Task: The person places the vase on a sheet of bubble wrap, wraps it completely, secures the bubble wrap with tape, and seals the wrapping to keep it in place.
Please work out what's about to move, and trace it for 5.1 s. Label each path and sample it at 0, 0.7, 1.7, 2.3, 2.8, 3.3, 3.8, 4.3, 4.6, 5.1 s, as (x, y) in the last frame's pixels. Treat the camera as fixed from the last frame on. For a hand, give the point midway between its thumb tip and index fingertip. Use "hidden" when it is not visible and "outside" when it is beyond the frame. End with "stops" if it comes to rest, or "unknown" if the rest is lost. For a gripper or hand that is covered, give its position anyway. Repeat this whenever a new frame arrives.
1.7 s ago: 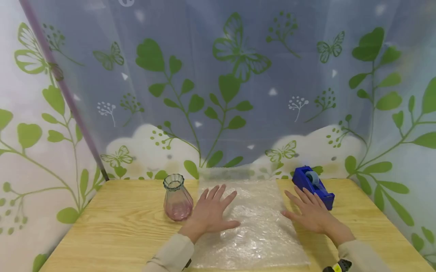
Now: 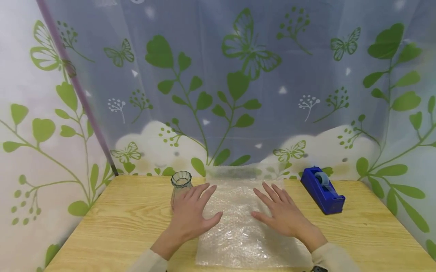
left hand: (219, 196) (181, 191) (180, 193) (184, 194) stops
right hand: (252, 197) (239, 197) (221, 197) (213, 197) (210, 197) (209, 198) unknown

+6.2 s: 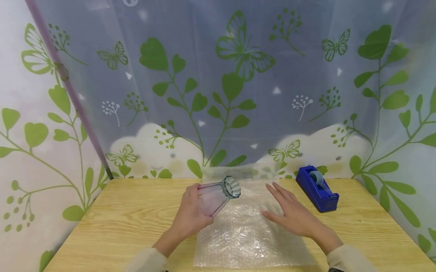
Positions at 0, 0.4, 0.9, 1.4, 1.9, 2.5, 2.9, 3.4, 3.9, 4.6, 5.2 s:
pink and blue glass vase: (215, 196) (226, 201) (233, 208) (238, 212) (243, 215) (246, 214) (246, 217) (249, 218) (251, 219) (254, 224) (254, 233)
left hand: (207, 198) (212, 198) (217, 203) (224, 207) (231, 210) (234, 209) (232, 213) (235, 214) (237, 214) (239, 219) (240, 229)
right hand: (263, 194) (264, 197) (254, 201) (249, 207) (255, 211) (257, 209) (258, 212) (261, 213) (256, 212) (248, 218) (247, 226)

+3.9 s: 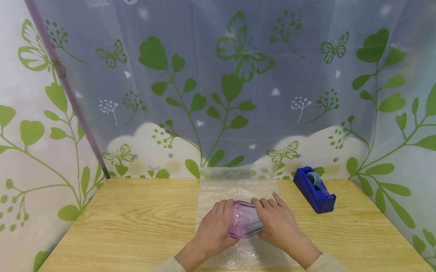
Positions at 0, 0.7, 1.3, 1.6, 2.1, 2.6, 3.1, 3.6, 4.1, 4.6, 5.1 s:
pink and blue glass vase: (249, 219) (252, 225) (251, 233) (251, 239) (251, 243) (251, 244) (251, 244) (251, 243) (250, 242) stops
left hand: (235, 215) (237, 219) (237, 229) (237, 234) (236, 238) (235, 241) (235, 242) (232, 238) stops
right hand: (254, 212) (246, 218) (245, 226) (244, 231) (243, 237) (242, 239) (242, 238) (241, 237) stops

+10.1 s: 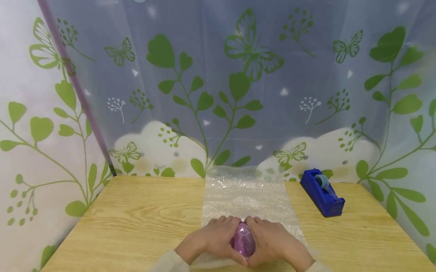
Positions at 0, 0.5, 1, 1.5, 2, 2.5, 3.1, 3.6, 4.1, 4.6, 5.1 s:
right hand: (244, 240) (245, 238) (246, 238) (246, 242) (243, 236) (245, 228) (246, 230) (247, 236) (245, 226) (245, 228) (244, 224)

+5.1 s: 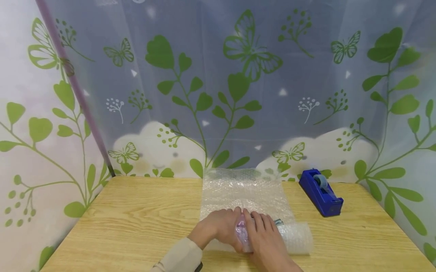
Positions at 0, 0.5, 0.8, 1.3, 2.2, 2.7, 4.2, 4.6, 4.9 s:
pink and blue glass vase: (247, 231) (246, 233) (247, 233) (247, 234) (247, 235) (246, 233) (246, 239) (246, 242) (247, 244)
clear bubble wrap sheet: (249, 215) (248, 216) (249, 216) (249, 218) (249, 219) (250, 218) (250, 224) stops
left hand: (240, 229) (240, 232) (240, 233) (240, 231) (241, 231) (242, 225) (234, 231) (236, 235) (240, 239)
right hand: (243, 224) (241, 228) (242, 229) (241, 231) (242, 229) (241, 229) (242, 233) (244, 239) (247, 241)

